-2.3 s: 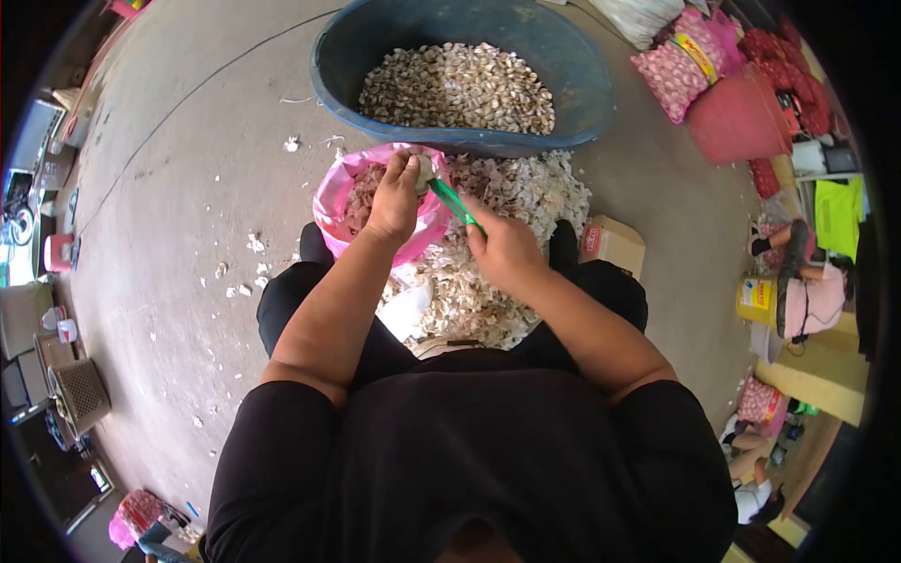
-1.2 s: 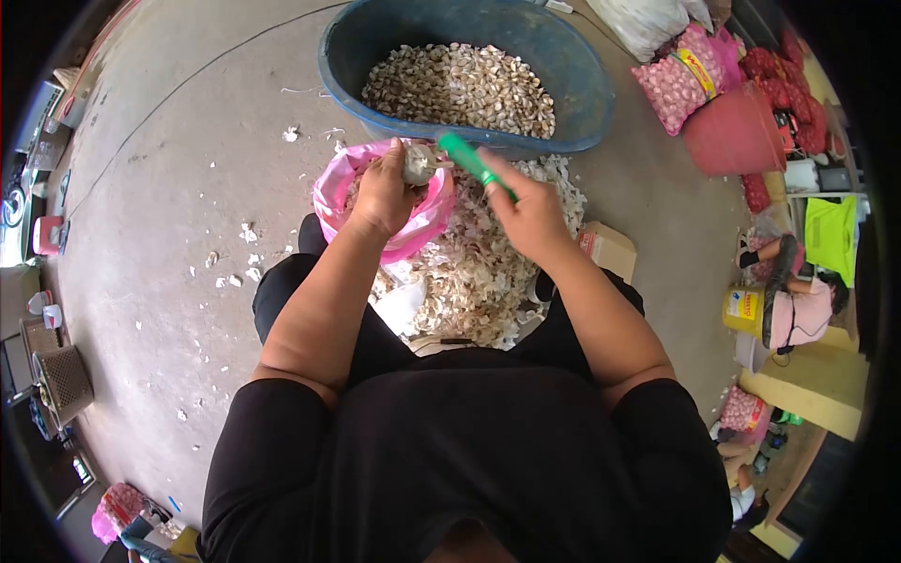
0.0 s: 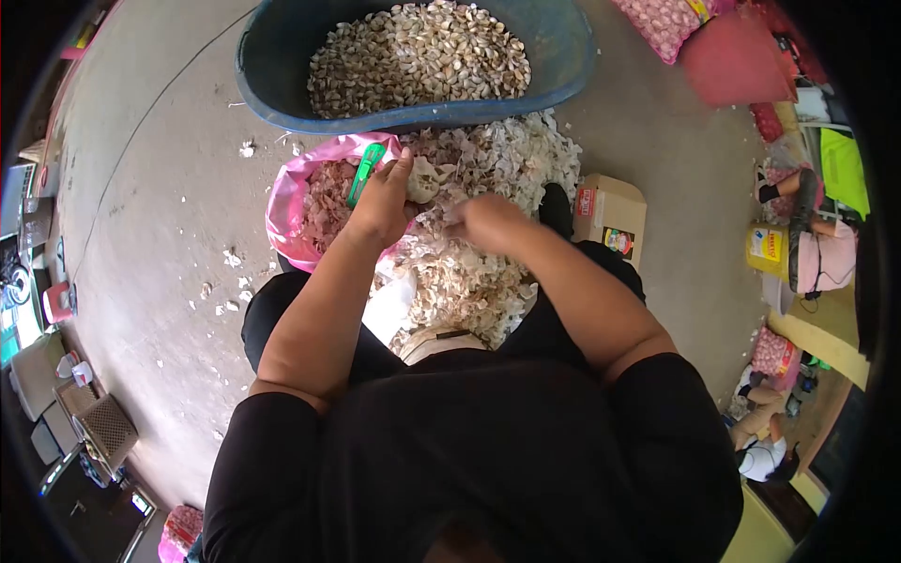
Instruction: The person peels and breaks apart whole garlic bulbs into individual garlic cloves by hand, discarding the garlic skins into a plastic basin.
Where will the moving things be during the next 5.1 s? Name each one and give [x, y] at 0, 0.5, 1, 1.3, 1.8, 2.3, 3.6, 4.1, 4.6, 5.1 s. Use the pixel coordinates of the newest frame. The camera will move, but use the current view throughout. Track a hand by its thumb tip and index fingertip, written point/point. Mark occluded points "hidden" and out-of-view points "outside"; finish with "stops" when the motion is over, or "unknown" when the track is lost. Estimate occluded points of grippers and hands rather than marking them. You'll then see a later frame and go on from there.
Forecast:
garlic bulb: [421, 180] [435, 173] [439, 188] [439, 187] [451, 176] [433, 183] [448, 165] [444, 165] [446, 176] [434, 162]
left hand: [403, 149]/[424, 159] [414, 152]/[430, 165] [429, 159]/[421, 175] [421, 163]/[425, 174] [447, 163]/[437, 167] [418, 159]/[435, 168] [435, 168]/[425, 167] [448, 170]/[450, 169] [437, 181]/[434, 166] [426, 169]/[432, 169]
right hand: [447, 230]/[461, 224] [437, 166]/[440, 169] [453, 165]/[473, 180] [442, 165]/[434, 180] [455, 161]/[452, 175] [475, 135]/[455, 159] [466, 152]/[473, 157] [452, 150]/[459, 159] [450, 186]/[471, 177] [447, 166]/[462, 162]

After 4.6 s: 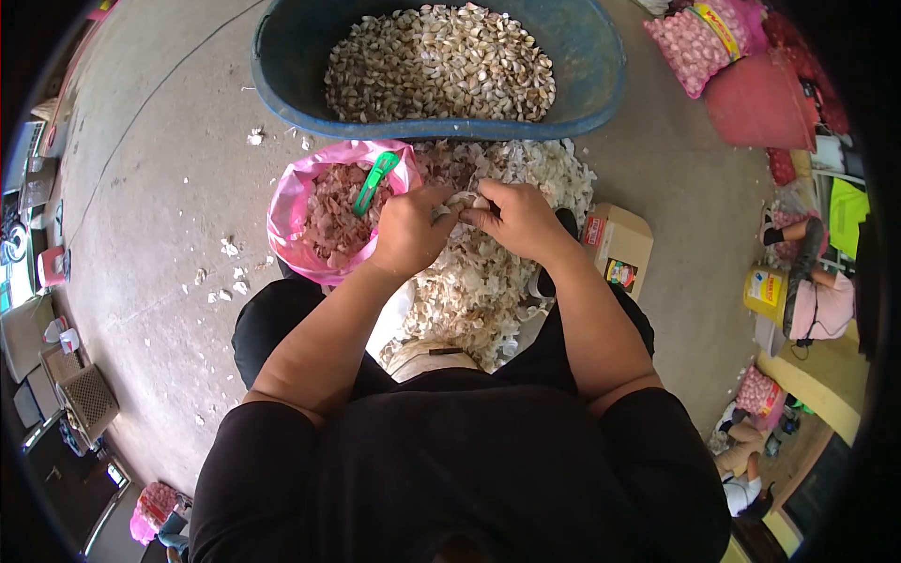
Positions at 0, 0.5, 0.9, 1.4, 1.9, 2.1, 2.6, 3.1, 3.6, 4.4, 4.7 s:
garlic bulb: [463, 204] [452, 189] [465, 209] [459, 203] [468, 212] [468, 219] [440, 190] [451, 201] [449, 205] [467, 210] [465, 212]
left hand: [453, 209]/[451, 191] [443, 195]/[449, 194] [455, 216]/[455, 208] [452, 194]/[455, 200] [465, 218]/[473, 195] [464, 226]/[469, 206] [435, 175]/[445, 185] [443, 180]/[458, 179] [453, 184]/[460, 185] [478, 211]/[470, 200] [474, 219]/[471, 213]
right hand: [466, 216]/[489, 208] [466, 197]/[482, 194] [459, 228]/[481, 217] [464, 220]/[481, 216] [469, 228]/[486, 222] [470, 239]/[492, 227] [475, 199]/[481, 196] [468, 210]/[475, 209] [499, 177]/[486, 187] [495, 175]/[492, 180] [482, 192]/[489, 203]

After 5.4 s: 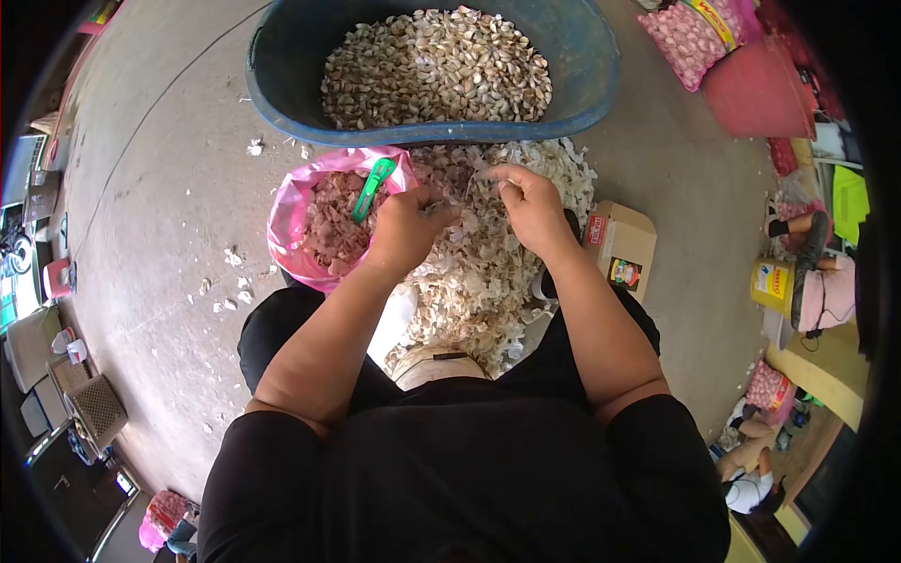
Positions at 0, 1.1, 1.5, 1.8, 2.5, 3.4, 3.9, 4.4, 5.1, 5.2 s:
garlic bulb: [439, 210] [432, 206] [455, 190] [456, 186] [441, 187] [465, 183] [465, 179] [455, 194] [471, 195] [469, 193]
left hand: [445, 208]/[439, 205] [433, 200]/[444, 184] [444, 179]/[452, 174] [439, 164]/[460, 170] [419, 168]/[438, 166] [459, 193]/[454, 169] [444, 167]/[465, 176] [446, 176]/[457, 193] [472, 215]/[467, 166] [473, 213]/[472, 178]
right hand: [496, 187]/[489, 178] [426, 218]/[441, 194] [458, 191]/[470, 186] [453, 187]/[470, 185] [463, 174]/[477, 178] [472, 163]/[474, 180] [472, 165]/[476, 165] [454, 188]/[463, 192] [464, 199]/[459, 208] [468, 202]/[468, 216]

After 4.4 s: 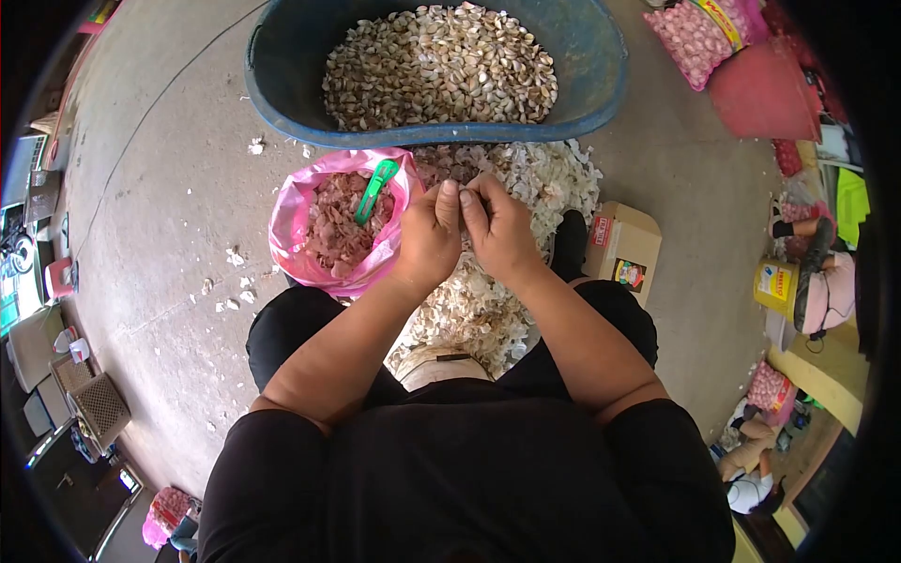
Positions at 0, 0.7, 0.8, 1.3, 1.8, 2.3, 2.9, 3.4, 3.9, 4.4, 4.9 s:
garlic bulb: [460, 201] [476, 203] [475, 200] [460, 215] [458, 206] [432, 206] [427, 214] [418, 194] [450, 190] [472, 200] [446, 192]
garlic clove: hidden hidden hidden [494, 189] [490, 211] [486, 232] [480, 163] [474, 112] hidden hidden hidden
left hand: [451, 183]/[463, 199] [478, 223]/[473, 173] [478, 222]/[478, 184] [451, 189]/[462, 200] [456, 194]/[454, 192] [427, 170]/[448, 182] [430, 184]/[443, 194] [407, 176]/[427, 166] [444, 186]/[453, 180] [458, 186]/[470, 189] [433, 188]/[448, 182]
right hand: [460, 196]/[468, 199] [470, 206]/[464, 216] [473, 209]/[474, 223] [486, 194]/[479, 205] [457, 209]/[466, 222] [475, 211]/[466, 225] [490, 178]/[484, 195] [526, 113]/[486, 116] [453, 204]/[458, 178] [488, 181]/[488, 179] [440, 203]/[458, 193]

